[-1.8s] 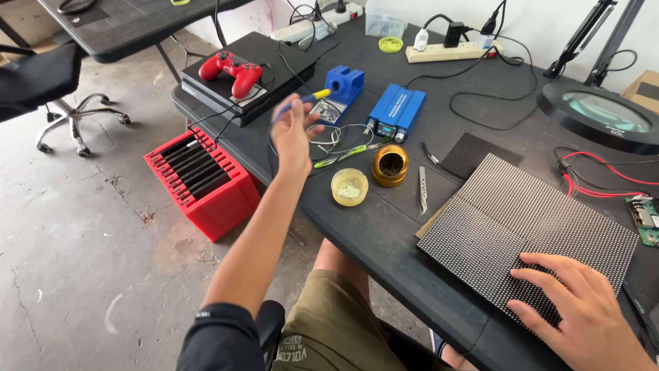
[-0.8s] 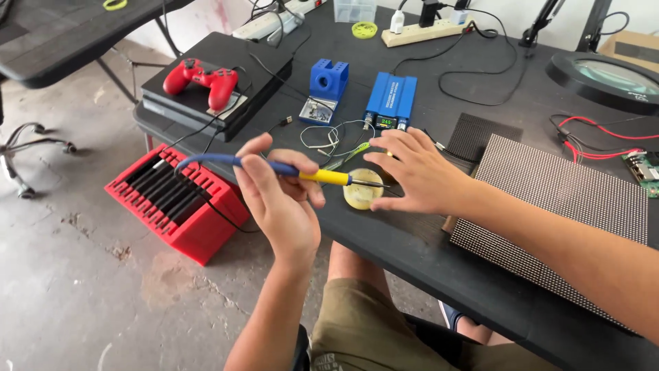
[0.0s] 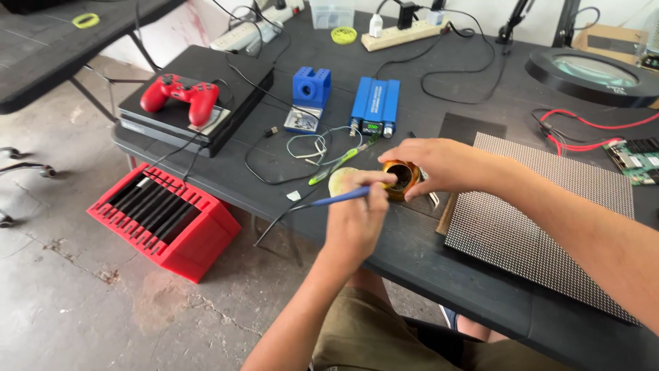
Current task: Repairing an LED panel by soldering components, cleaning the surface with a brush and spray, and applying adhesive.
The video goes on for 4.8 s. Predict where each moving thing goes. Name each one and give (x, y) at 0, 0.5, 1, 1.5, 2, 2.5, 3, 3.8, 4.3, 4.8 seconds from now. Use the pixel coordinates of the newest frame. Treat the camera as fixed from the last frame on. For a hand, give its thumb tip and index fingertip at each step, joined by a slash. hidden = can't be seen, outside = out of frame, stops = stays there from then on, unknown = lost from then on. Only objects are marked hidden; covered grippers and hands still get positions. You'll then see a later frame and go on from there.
blue and yellow soldering iron: (355, 194) (371, 201) (375, 197) (375, 189) (375, 194) (375, 188) (362, 185) (378, 233) (392, 234) (422, 256)
left hand: (376, 184)/(387, 177) (390, 190)/(395, 186) (397, 188)/(399, 186) (395, 181)/(399, 185) (398, 185)/(405, 185) (396, 180)/(403, 182) (382, 179)/(396, 183) (365, 236)/(367, 230) (384, 238)/(376, 225) (415, 264)/(403, 248)
right hand: (409, 201)/(383, 161) (413, 205)/(385, 163) (414, 205)/(386, 165) (416, 204)/(390, 167) (420, 202)/(394, 172) stops

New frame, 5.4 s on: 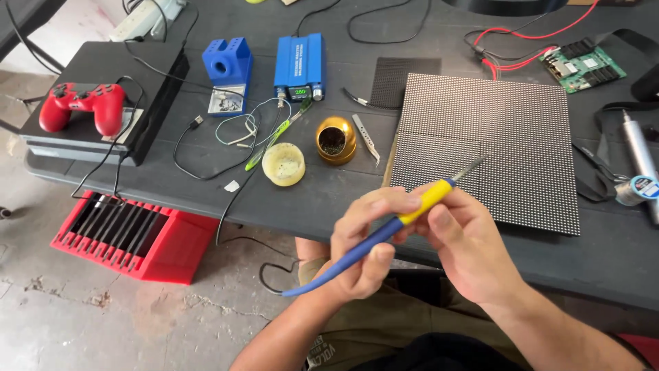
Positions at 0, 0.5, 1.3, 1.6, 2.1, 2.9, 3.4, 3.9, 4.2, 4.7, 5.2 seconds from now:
blue and yellow soldering iron: (391, 228) (399, 223) (345, 181) (368, 168) (406, 168) (431, 169) (435, 170) (439, 169) (442, 171) (439, 171) (447, 172)
left hand: (381, 249)/(386, 205) (407, 228)/(405, 212) (340, 185)/(349, 174) (373, 169)/(361, 159) (412, 166)/(408, 167) (436, 173)/(428, 168) (444, 173)/(434, 168) (449, 175)/(439, 167) (450, 178)/(442, 166) (447, 177)/(437, 169) (454, 177)/(444, 169)
right hand: (437, 213)/(409, 203) (439, 203)/(423, 195) (486, 234)/(468, 248) (546, 178)/(533, 194) (538, 174)/(521, 165) (516, 203)/(499, 170) stops

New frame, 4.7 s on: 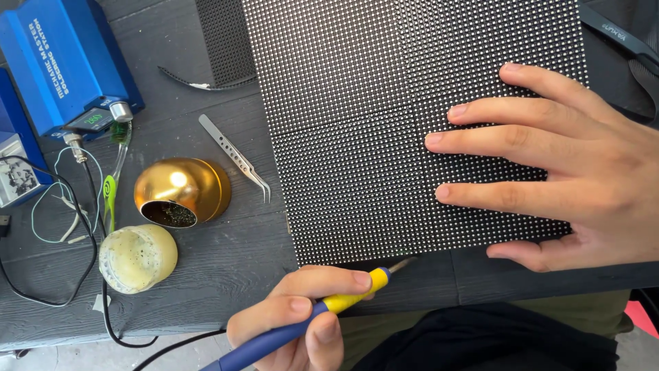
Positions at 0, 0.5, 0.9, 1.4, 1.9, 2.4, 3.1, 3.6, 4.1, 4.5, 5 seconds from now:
blue and yellow soldering iron: (301, 318) (313, 321) (308, 319) (313, 323) (312, 322) (306, 325) (301, 321) (308, 323) (298, 314) (272, 339) (212, 370)
left hand: (320, 322)/(296, 310) (332, 328)/(307, 315) (329, 324)/(304, 314) (331, 329)/(306, 317) (332, 325)/(307, 315) (327, 328)/(302, 318) (321, 317)/(296, 311) (329, 327)/(304, 317) (325, 314)/(295, 302) (286, 337)/(273, 329) (227, 359)/(220, 346)
right hand: (479, 248)/(439, 194) (481, 244)/(440, 193) (481, 245)/(440, 193) (478, 246)/(438, 193) (478, 245)/(438, 193) (478, 248)/(438, 193) (477, 248)/(439, 194) (476, 245)/(439, 195) (480, 244)/(439, 195) (486, 252)/(439, 197) (387, 273)/(392, 253)

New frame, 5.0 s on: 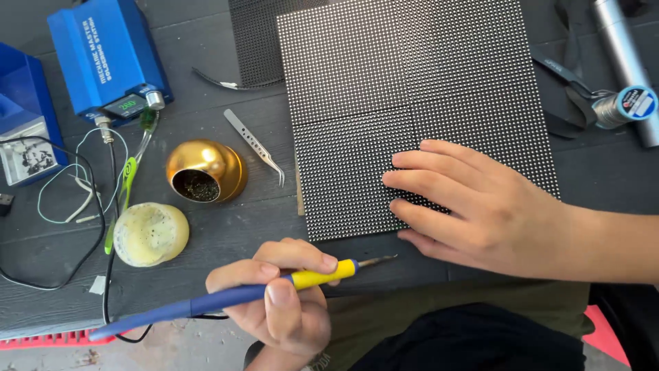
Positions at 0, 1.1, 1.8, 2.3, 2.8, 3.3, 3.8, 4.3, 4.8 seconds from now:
blue and yellow soldering iron: (263, 290) (245, 299) (229, 314) (247, 296) (259, 285) (291, 269) (315, 272) (318, 267) (319, 264)
left hand: (276, 279)/(269, 272) (267, 286)/(260, 279) (257, 310)/(258, 296) (271, 286)/(264, 279) (299, 272)/(280, 266) (324, 262)/(309, 252) (344, 260)/(324, 255) (340, 254)/(325, 252) (341, 251)/(326, 248)
right hand: (400, 228)/(405, 211) (410, 257)/(398, 222) unknown

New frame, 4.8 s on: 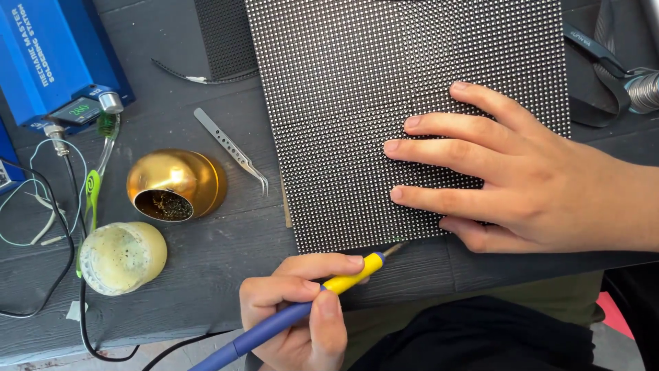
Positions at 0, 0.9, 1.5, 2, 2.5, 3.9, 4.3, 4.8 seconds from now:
blue and yellow soldering iron: (299, 310) (297, 309) (294, 306) (295, 308) (288, 308) (252, 345) (247, 338) (236, 343)
left hand: (324, 292)/(307, 288) (333, 285)/(306, 286) (333, 280)/(307, 284) (330, 287)/(310, 286) (323, 284)/(309, 286) (284, 319)/(279, 316) (277, 313)/(273, 310) (266, 322)/(259, 318)
right hand: (437, 217)/(396, 193) (441, 221)/(398, 194) (441, 221)/(400, 196) (442, 222)/(399, 196) (442, 222)/(399, 196) (392, 255)/(394, 204) (398, 250)/(395, 206) (378, 268)/(401, 202)

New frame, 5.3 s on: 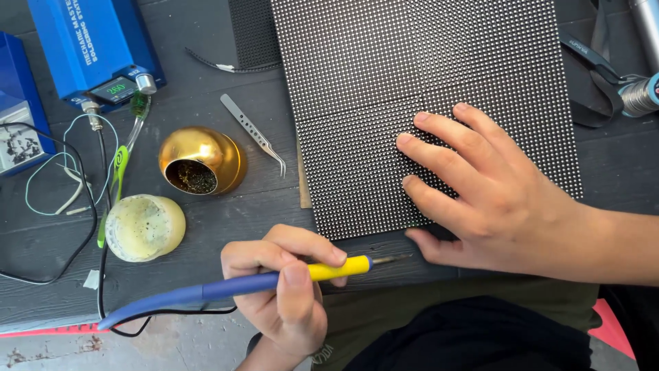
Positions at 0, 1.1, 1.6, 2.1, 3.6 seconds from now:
blue and yellow soldering iron: (268, 281) (329, 285) (336, 289) (336, 287) outside
left hand: (295, 264)/(286, 263) (352, 276)/(327, 275) (362, 280)/(331, 276) (366, 284)/(329, 277) outside
right hand: (404, 227)/(412, 183) (430, 249)/(424, 184) (430, 249)/(423, 184) (430, 249)/(423, 184) (398, 275)/(413, 215)

